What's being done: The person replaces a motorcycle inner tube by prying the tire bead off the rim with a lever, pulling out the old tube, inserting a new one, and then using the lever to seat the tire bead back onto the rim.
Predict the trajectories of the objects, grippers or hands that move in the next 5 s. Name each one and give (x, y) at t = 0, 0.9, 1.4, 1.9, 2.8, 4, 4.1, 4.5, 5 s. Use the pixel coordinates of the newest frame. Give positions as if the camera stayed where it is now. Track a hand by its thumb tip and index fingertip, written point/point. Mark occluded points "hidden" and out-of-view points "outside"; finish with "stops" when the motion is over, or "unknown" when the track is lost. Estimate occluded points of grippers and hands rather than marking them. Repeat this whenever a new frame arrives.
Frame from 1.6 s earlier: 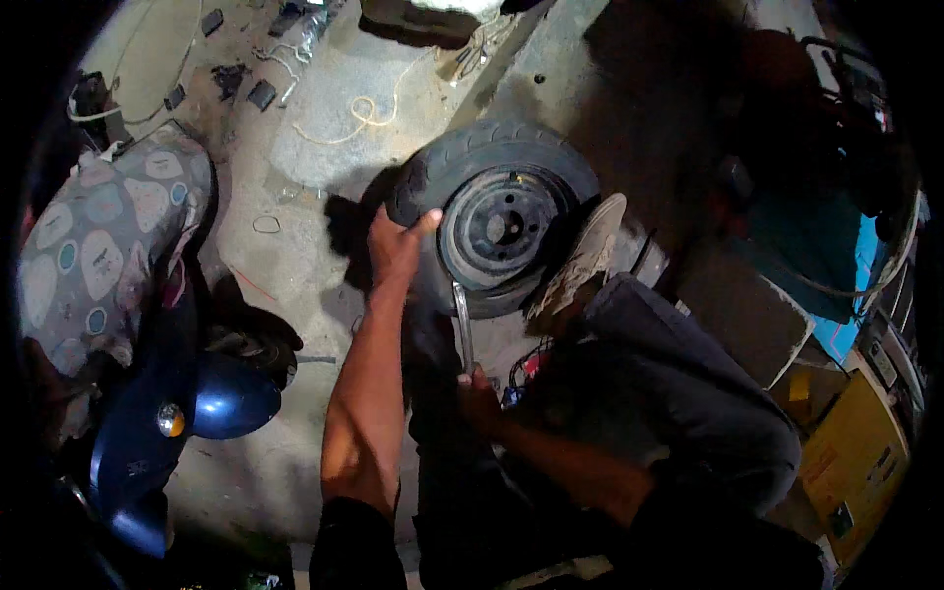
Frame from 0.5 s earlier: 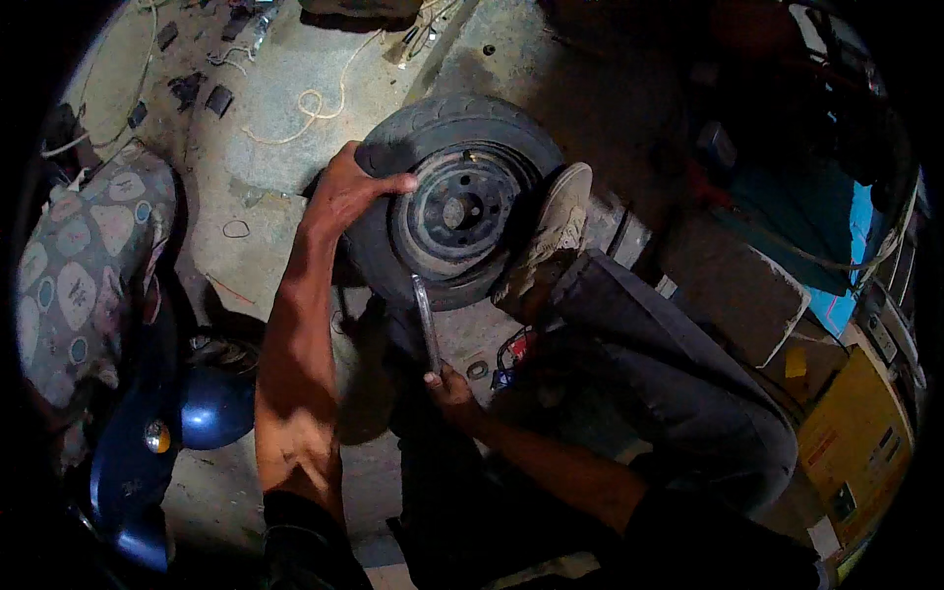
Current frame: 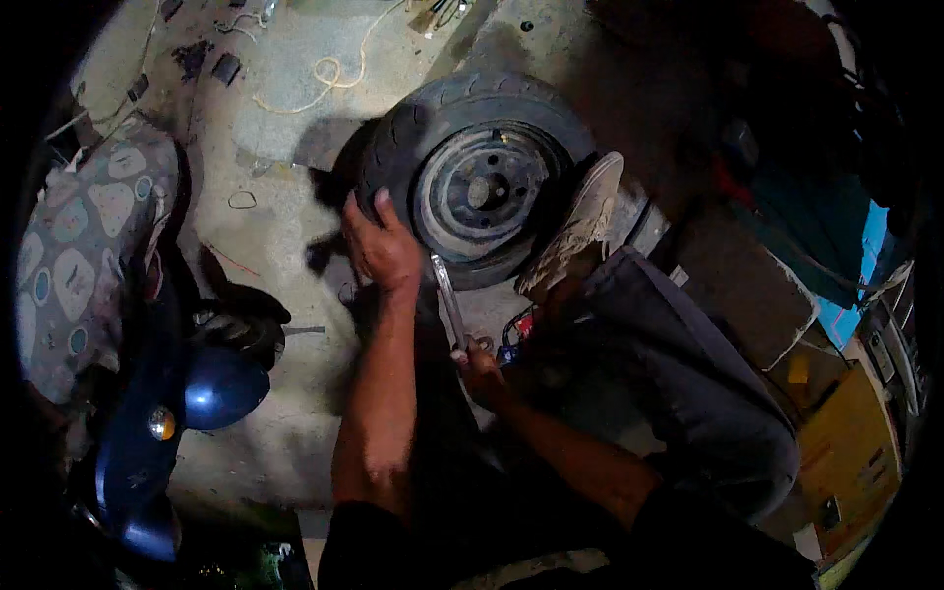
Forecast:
steel tire lever: (453, 313) (542, 180) (537, 180) (515, 152) (508, 157) (505, 162) (508, 166) (519, 175) (529, 179)
left hand: (382, 192)/(351, 193) (395, 184)/(357, 185) (396, 182)/(360, 184) (392, 177)/(358, 181) (398, 178)/(364, 180) (386, 172)/(352, 174) stops
right hand: (453, 358)/(455, 351) (559, 156)/(552, 133) (548, 198)/(548, 179) (503, 220)/(509, 212) (527, 97)/(519, 89) (511, 121)/(506, 118) (514, 121)/(510, 119) (533, 131)/(531, 129) (549, 132)/(543, 135)

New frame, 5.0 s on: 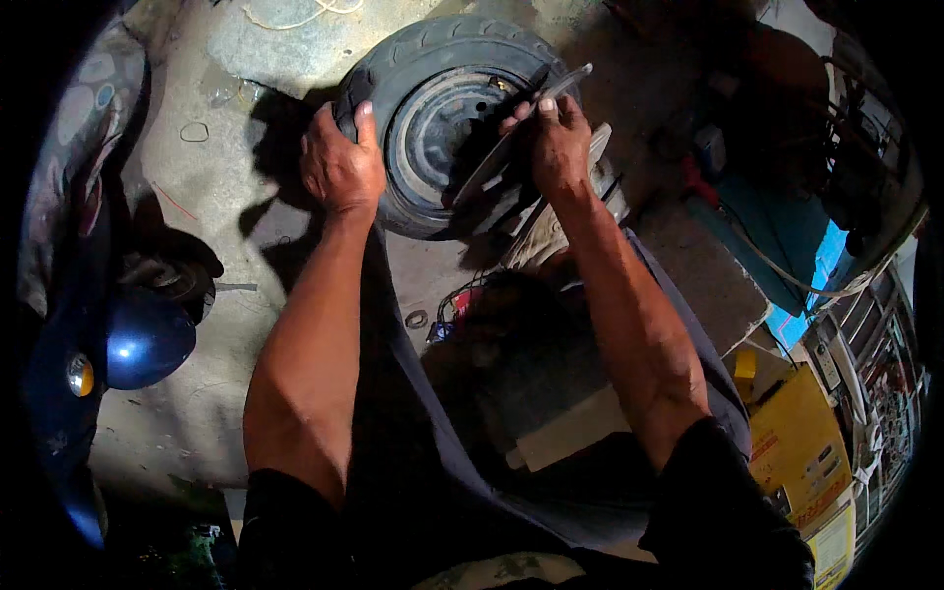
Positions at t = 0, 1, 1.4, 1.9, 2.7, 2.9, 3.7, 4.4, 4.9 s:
scooter wheel with black tire: (454, 128) (434, 128) (445, 131) (452, 131) (458, 132) (455, 134) (459, 134) (448, 133) (474, 125)
steel tire lever: (510, 136) (489, 139) (478, 141) (515, 176) (516, 257) (486, 278) (479, 279) (470, 263) (489, 247)
left hand: (368, 107)/(326, 108) (363, 108)/(324, 112) (373, 109)/(333, 108) (383, 111)/(341, 112) (379, 117)/(335, 114) (370, 123)/(330, 122) (380, 122)/(336, 122) (378, 139)/(322, 137) (385, 128)/(336, 111)
right hand: (541, 94)/(533, 96) (525, 99)/(523, 84) (492, 109)/(482, 82) (545, 172)/(541, 163) (511, 263)/(497, 245) (495, 301)/(489, 277) (475, 316)/(477, 288) (477, 322)/(485, 306) (484, 285)/(491, 265)

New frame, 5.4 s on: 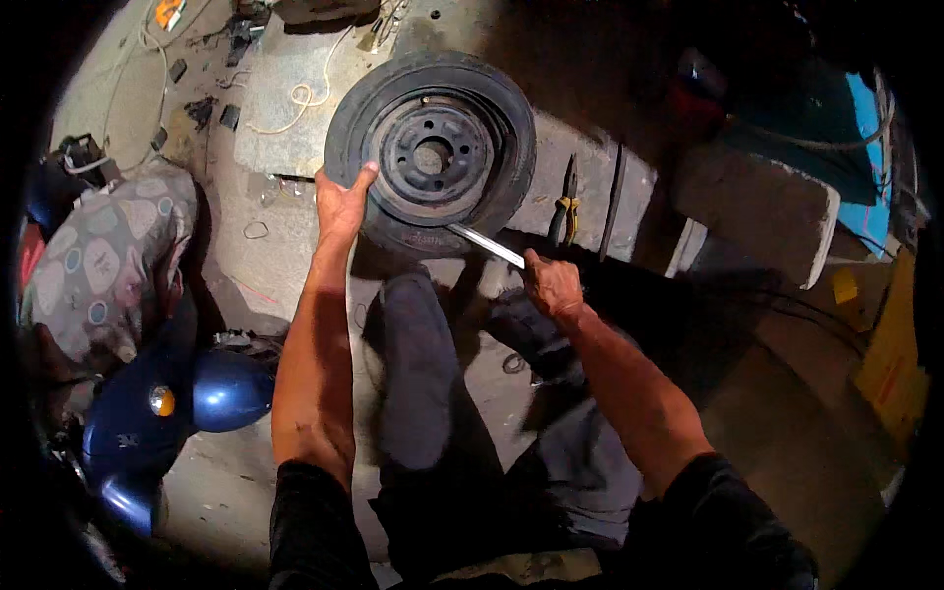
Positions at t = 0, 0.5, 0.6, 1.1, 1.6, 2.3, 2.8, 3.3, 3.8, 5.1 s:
scooter wheel with black tire: (429, 155) (456, 161) (457, 156) (551, 163) (525, 156) (502, 87) (464, 57) (480, 88) (512, 82) (443, 118)
steel tire lever: (506, 254) (525, 250) (516, 252) (600, 252) (590, 233) (575, 203) (549, 177) (545, 178) (541, 180) (520, 215)
left hand: (370, 168)/(332, 165) (416, 195)/(363, 169) (434, 178)/(371, 148) (476, 197)/(501, 123) (502, 211)/(512, 160) (453, 129)/(451, 39) (442, 88)/(436, 9) (451, 116)/(468, 38) (455, 85)/(455, 4) (380, 108)/(325, 104)
right hand: (523, 274)/(525, 263) (543, 266)/(547, 256) (532, 267)/(540, 252) (561, 156)/(549, 114) (574, 187)/(564, 158) (539, 120)/(549, 47) (479, 85)/(489, 14) (503, 117)/(514, 61) (505, 243)/(525, 204) (530, 214)/(539, 208)

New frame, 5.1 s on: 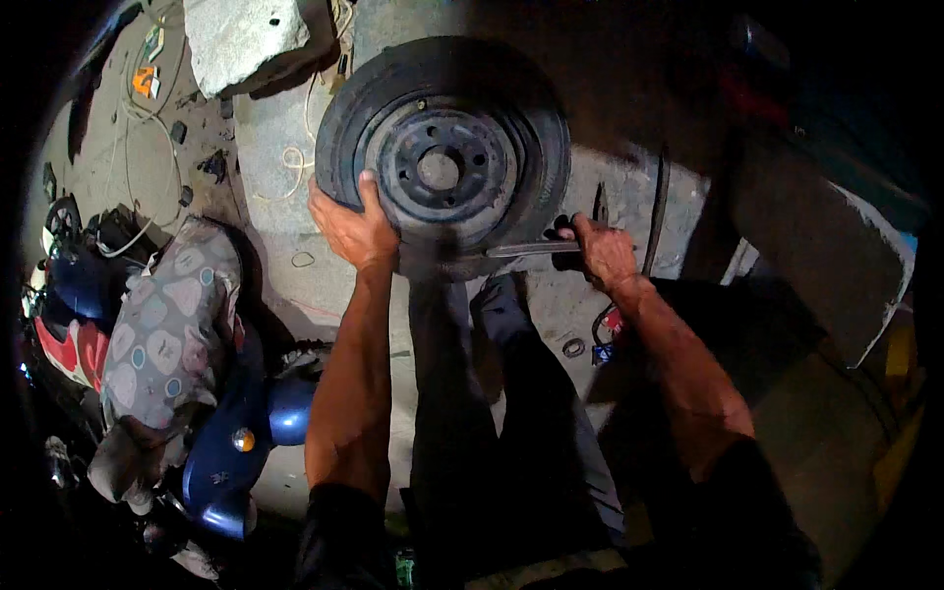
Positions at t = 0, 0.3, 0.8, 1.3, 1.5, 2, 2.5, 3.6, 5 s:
scooter wheel with black tire: (441, 159) (433, 161) (455, 168) (465, 165) (456, 169) (459, 167) (454, 171) (450, 170) (450, 185)
steel tire lever: (549, 246) (488, 213) (463, 250) (537, 201) (534, 191) (486, 192) (522, 188) (541, 187) (530, 202)
left hand: (366, 173)/(310, 177) (363, 179)/(307, 185) (414, 125)/(374, 70) (355, 157)/(333, 163) (355, 158)/(332, 164) (360, 155)/(335, 159) (359, 136)/(335, 137) (368, 140)/(340, 132) (442, 291)/(441, 244)
right hand: (559, 245)/(570, 236) (541, 226)/(522, 195) (498, 271)/(492, 251) (537, 204)/(554, 191) (531, 197)/(552, 177) (477, 204)/(506, 182) (504, 198)/(539, 176) (526, 201)/(549, 172) (516, 219)/(542, 192)

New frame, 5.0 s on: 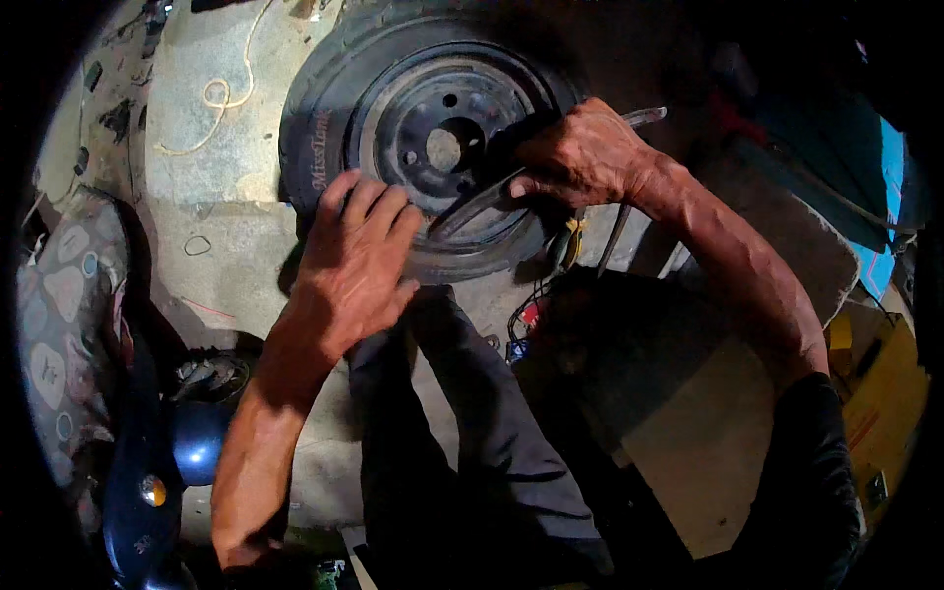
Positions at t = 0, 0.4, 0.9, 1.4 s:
left hand: (408, 276)/(418, 213) (408, 288)/(419, 221) (421, 272)/(425, 219) (421, 237)/(413, 229)
right hand: (517, 190)/(540, 165) (515, 199)/(533, 171) (515, 206)/(523, 170) (510, 217)/(526, 184)

